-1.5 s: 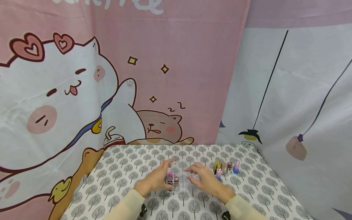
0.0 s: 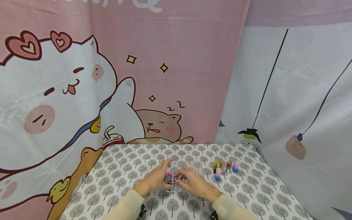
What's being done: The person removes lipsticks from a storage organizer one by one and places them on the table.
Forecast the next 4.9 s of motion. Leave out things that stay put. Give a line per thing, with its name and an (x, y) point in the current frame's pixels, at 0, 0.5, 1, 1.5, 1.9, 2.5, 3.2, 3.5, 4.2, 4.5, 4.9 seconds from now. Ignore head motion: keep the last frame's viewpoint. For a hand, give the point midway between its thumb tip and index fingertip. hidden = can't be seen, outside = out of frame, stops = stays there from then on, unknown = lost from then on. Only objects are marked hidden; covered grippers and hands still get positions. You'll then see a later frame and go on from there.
brown lipstick with clear case: (175, 180) (176, 179) (177, 180) (177, 180) (177, 179) (177, 179) (179, 177) (181, 175) (189, 171) (194, 169) (201, 167)
right hand: (178, 180) (178, 180) (178, 180) (178, 180) (179, 180) (180, 178) (182, 174) (185, 171) (194, 167) (199, 164) (206, 161)

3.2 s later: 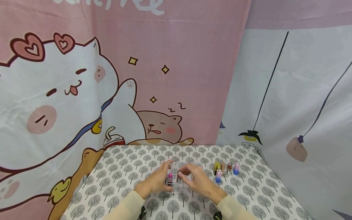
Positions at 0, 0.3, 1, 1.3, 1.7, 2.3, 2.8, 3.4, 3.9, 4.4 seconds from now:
brown lipstick with clear case: (179, 178) (182, 176) (190, 172) (195, 170) (201, 168) (212, 165) (219, 164) (225, 165) (226, 167) (225, 169)
right hand: (183, 175) (185, 172) (194, 168) (199, 166) (207, 163) (216, 161) (225, 159) (230, 159) (232, 162) (231, 166)

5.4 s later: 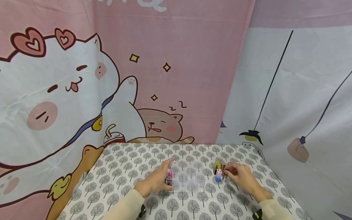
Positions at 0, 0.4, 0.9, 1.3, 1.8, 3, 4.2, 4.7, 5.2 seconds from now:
right hand: (229, 173) (229, 172) (229, 169) (230, 165) (225, 161) (194, 168) (175, 175) stops

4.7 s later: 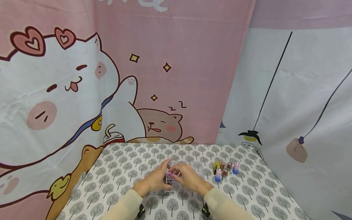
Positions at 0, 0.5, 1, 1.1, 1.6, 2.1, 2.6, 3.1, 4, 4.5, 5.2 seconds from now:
bright pink lipstick: (171, 175) (171, 175) (171, 175) (171, 175) (172, 174) (172, 174) (173, 174) (176, 173) (186, 170) (194, 166) (207, 162)
right hand: (174, 175) (174, 175) (174, 175) (174, 175) (174, 175) (176, 175) (177, 174) (180, 173) (190, 168) (197, 164) (212, 159)

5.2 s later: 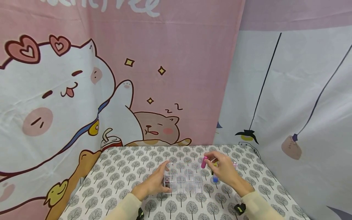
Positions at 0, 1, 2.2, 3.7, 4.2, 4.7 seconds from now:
bright pink lipstick: (204, 163) (222, 161) (230, 171) (229, 174) stops
right hand: (209, 159) (228, 158) (235, 170) (231, 166) (223, 163) (213, 164)

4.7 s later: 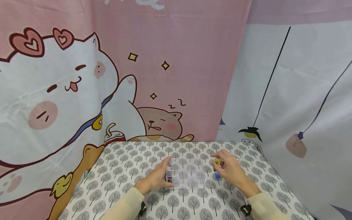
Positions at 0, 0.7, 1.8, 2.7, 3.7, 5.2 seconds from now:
right hand: (215, 161) (200, 165) (184, 170) (174, 173) stops

